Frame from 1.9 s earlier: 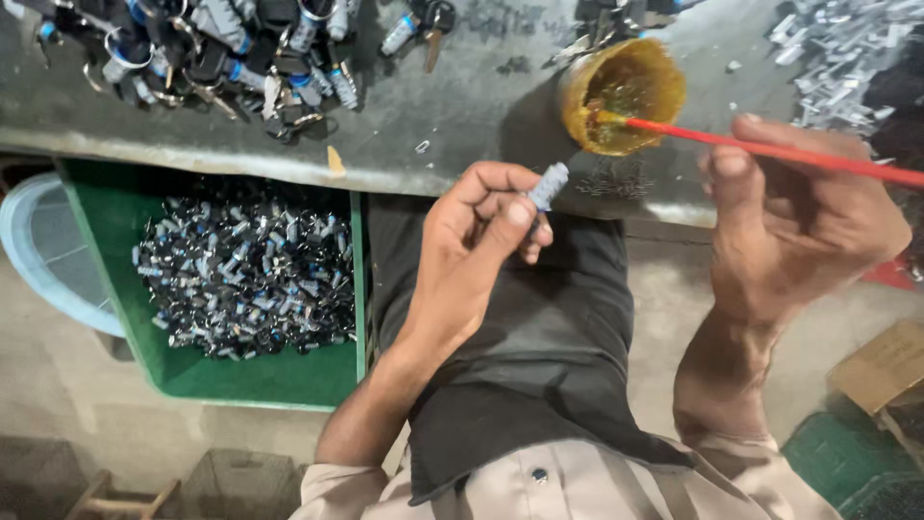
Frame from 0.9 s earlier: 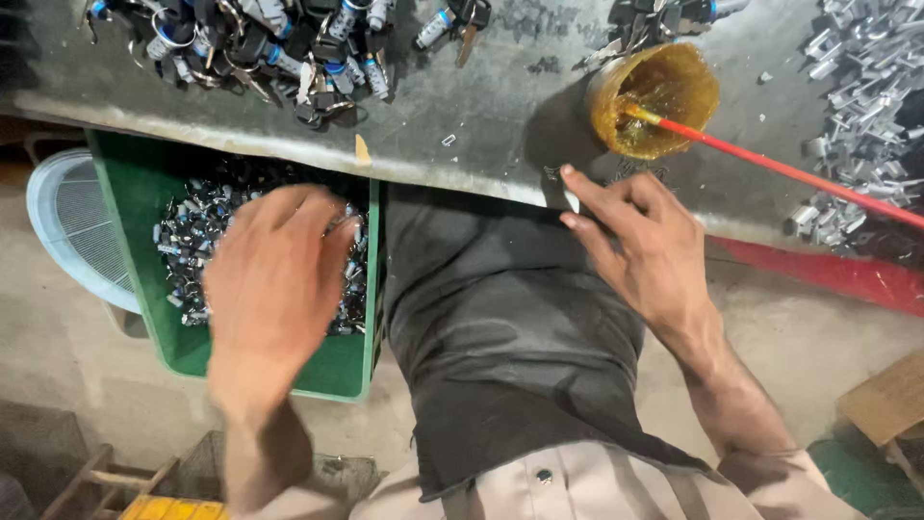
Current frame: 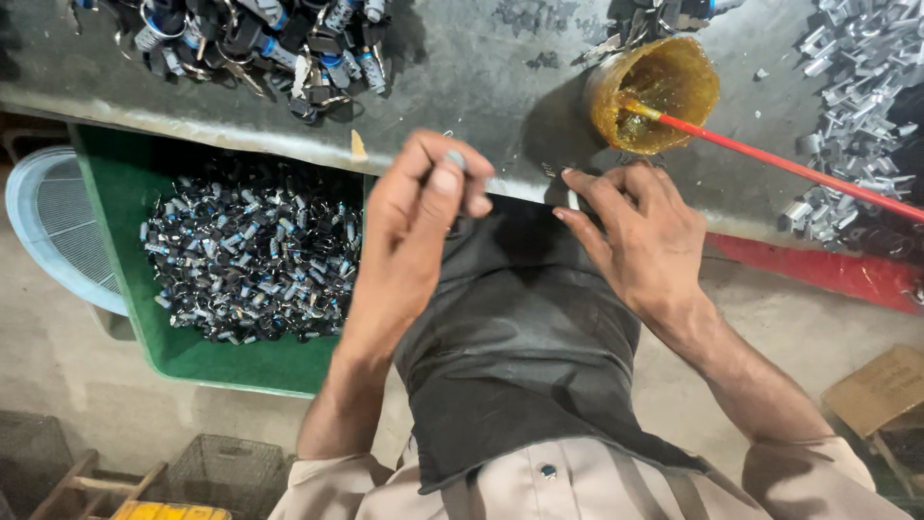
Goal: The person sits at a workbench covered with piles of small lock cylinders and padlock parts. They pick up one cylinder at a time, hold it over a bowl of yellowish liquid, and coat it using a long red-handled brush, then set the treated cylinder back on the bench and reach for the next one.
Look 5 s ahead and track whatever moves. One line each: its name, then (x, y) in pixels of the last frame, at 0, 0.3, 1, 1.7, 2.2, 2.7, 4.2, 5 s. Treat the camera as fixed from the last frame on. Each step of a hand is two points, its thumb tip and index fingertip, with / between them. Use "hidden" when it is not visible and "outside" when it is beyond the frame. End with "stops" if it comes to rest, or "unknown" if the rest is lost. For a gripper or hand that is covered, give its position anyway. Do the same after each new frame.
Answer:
red-handled brush: (780, 162) (780, 162) (780, 162) (801, 171) (761, 178) (761, 178) (783, 166) (861, 167)
grey lock cylinder with key: (453, 165) (509, 215) (560, 250) (591, 148) hidden hidden hidden hidden
grey lock cylinder with key: hidden hidden hidden hidden hidden outside (583, 158) hidden
left hand: (455, 157)/(486, 174) (510, 232)/(529, 192) (545, 250)/(567, 237) (557, 162)/(580, 153) (366, 254)/(360, 241) (502, 7)/outside (558, 165)/(576, 155) (273, 256)/(275, 234)
right hand: (562, 218)/(571, 177) (578, 221)/(581, 206) (576, 261)/(600, 223) (834, 170)/(825, 173) (578, 227)/(582, 176) (580, 234)/(587, 222) (778, 185)/(815, 173) (711, 190)/(725, 160)

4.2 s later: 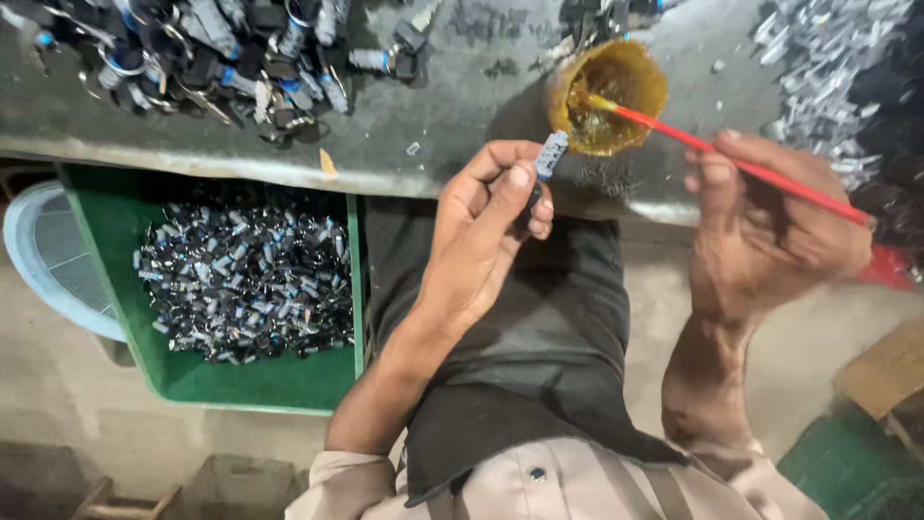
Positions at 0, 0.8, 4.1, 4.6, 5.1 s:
red-handled brush: (729, 159) (724, 140) stops
bunch of lock cylinders with keys: hidden hidden outside (428, 93) (428, 93)
left hand: (522, 169)/(541, 158) (248, 279)/(249, 256) outside unknown
right hand: (743, 174)/(778, 159) (679, 183)/(691, 152) outside outside (636, 198)/(630, 159)

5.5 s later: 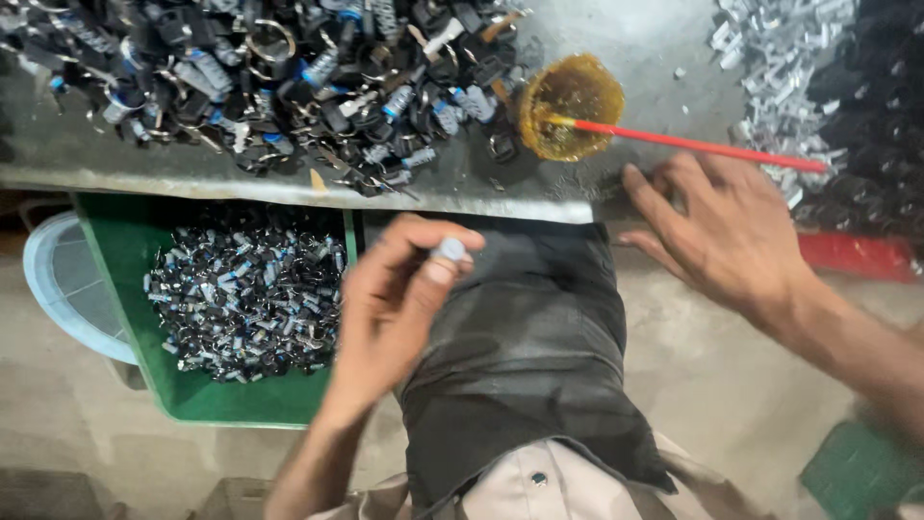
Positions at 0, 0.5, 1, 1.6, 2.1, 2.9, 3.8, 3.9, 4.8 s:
red-handled brush: (687, 144) (687, 144) (687, 144) (698, 149) (703, 156) (662, 124) stops
grey lock cylinder with key: (450, 254) (510, 246) (509, 254) (522, 194) (534, 176) hidden hidden hidden hidden
grey lock cylinder with key: hidden hidden hidden hidden hidden hidden (530, 228) (520, 240) (509, 225)
left hand: (445, 257)/(466, 247) (502, 258)/(511, 231) (495, 265)/(509, 244) (496, 206)/(514, 193) (504, 187)/(528, 174) (486, 125)/(440, 120) (552, 237)/(551, 217) (542, 253)/(544, 237) (511, 238)/(525, 210)
right hand: (632, 243)/(632, 182) (536, 268)/(549, 259) (525, 262)/(538, 254) (710, 163)/(759, 143) (776, 147)/(774, 139) (539, 227)/(548, 168) (575, 235)/(594, 231) (571, 245)/(587, 243) (540, 248)/(558, 241)

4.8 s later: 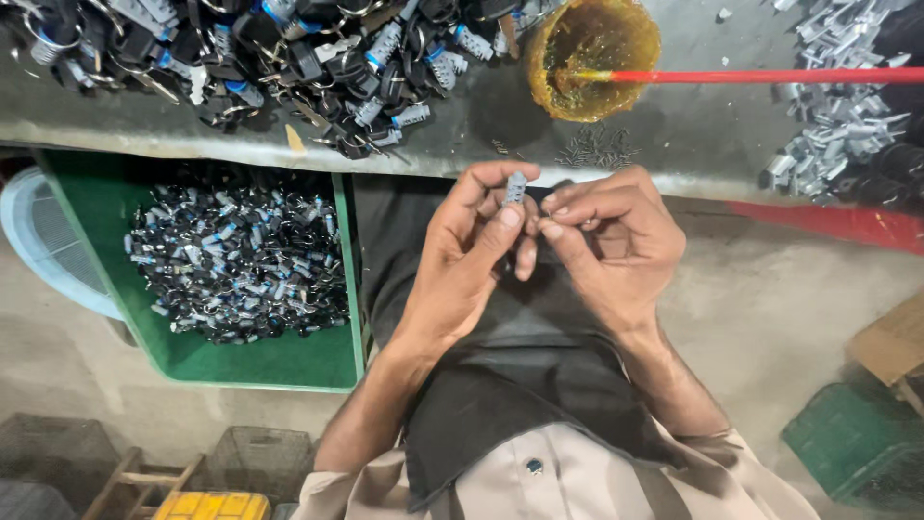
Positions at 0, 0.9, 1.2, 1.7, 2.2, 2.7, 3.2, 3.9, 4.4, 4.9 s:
red-handled brush: (751, 77) (751, 77) (751, 77) (778, 115) (719, 92) (719, 92) (719, 92) (719, 92) (719, 92) (767, 109)
grey lock cylinder with key: (514, 195) (527, 220) (528, 178) (550, 128) hidden hidden hidden hidden hidden hidden
grey lock cylinder with key: hidden hidden hidden hidden hidden hidden (447, 185) (494, 213) (513, 231) (524, 106)
left hand: (516, 210)/(533, 178) (521, 226)/(552, 207) (500, 198)/(512, 175) (515, 144)/(541, 132) (287, 271)/(292, 253) (425, 131)/(424, 100) (428, 198)/(450, 166) (480, 224)/(496, 200) (493, 232)/(522, 217) (496, 124)/(521, 115)
right hand: (548, 220)/(569, 213) (540, 235)/(571, 199) (716, 136)/(760, 87) (840, 130)/(841, 112) (538, 205)/(529, 163) (552, 200)/(561, 188) (538, 212)/(552, 206) (517, 220)/(535, 217) (524, 245)/(561, 184) (803, 107)/(795, 106)

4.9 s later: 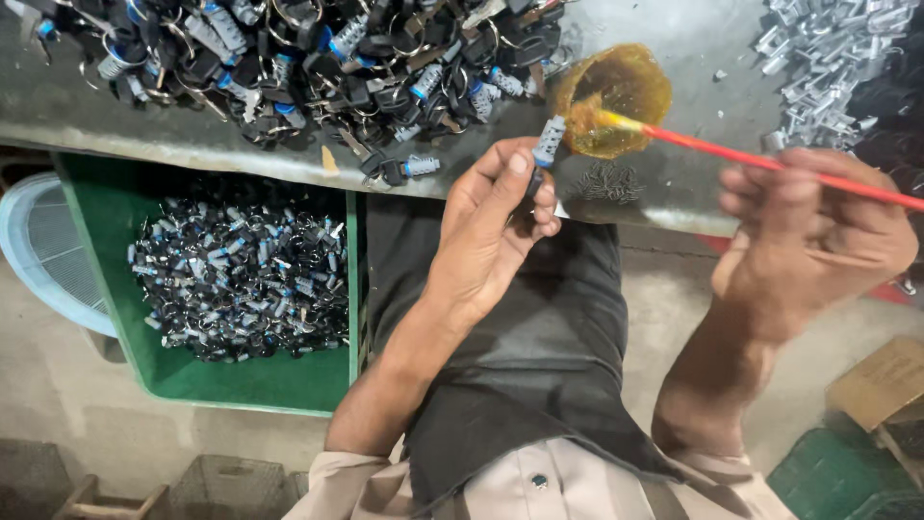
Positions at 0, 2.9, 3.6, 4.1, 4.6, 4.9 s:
red-handled brush: (762, 162) (723, 150) stops
grey lock cylinder with key: (413, 168) hidden (497, 242) (494, 246) (500, 254) (511, 259)
right hand: (792, 162)/(784, 161) (501, 231)/(497, 227) (515, 257)/(529, 249) (516, 259)/(531, 252) (523, 268)/(535, 255) (528, 270)/(557, 236)

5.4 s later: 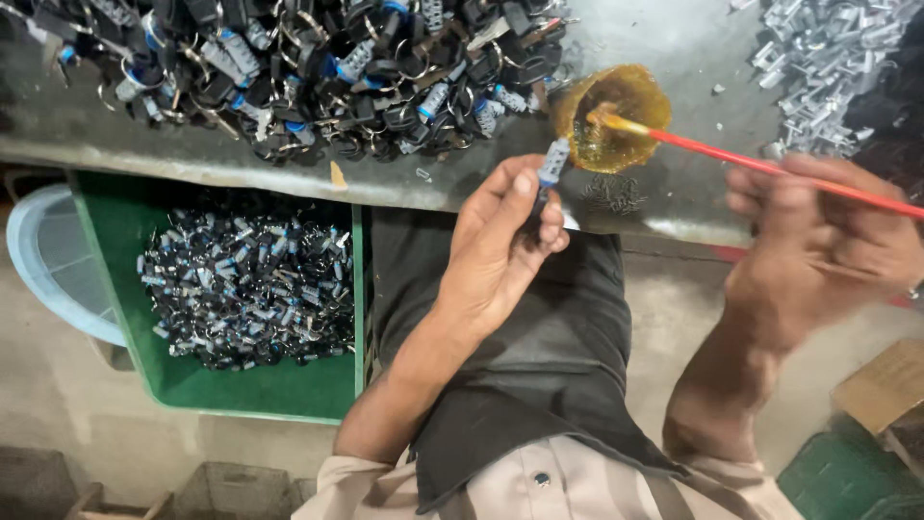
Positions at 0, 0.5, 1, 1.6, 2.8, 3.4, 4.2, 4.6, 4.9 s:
red-handled brush: (762, 166) (749, 157) (720, 143) stops
grey lock cylinder with key: (552, 166) (519, 259) hidden hidden hidden hidden hidden hidden hidden
left hand: (524, 181)/(544, 173) (503, 265)/(532, 237) (442, 118)/(412, 108) (485, 146)/(495, 118) (425, 124)/(414, 128) (314, 28)/(329, 40) (492, 240)/(502, 209) (495, 238)/(507, 216) (494, 243)/(507, 223)
right hand: (789, 172)/(794, 170) (744, 178)/(743, 165) (610, 230)/(607, 207) (553, 237)/(565, 187) (544, 221)/(558, 214) (543, 215)/(558, 208) (556, 207)/(558, 196) (517, 243)/(530, 230) (521, 242)/(535, 233)

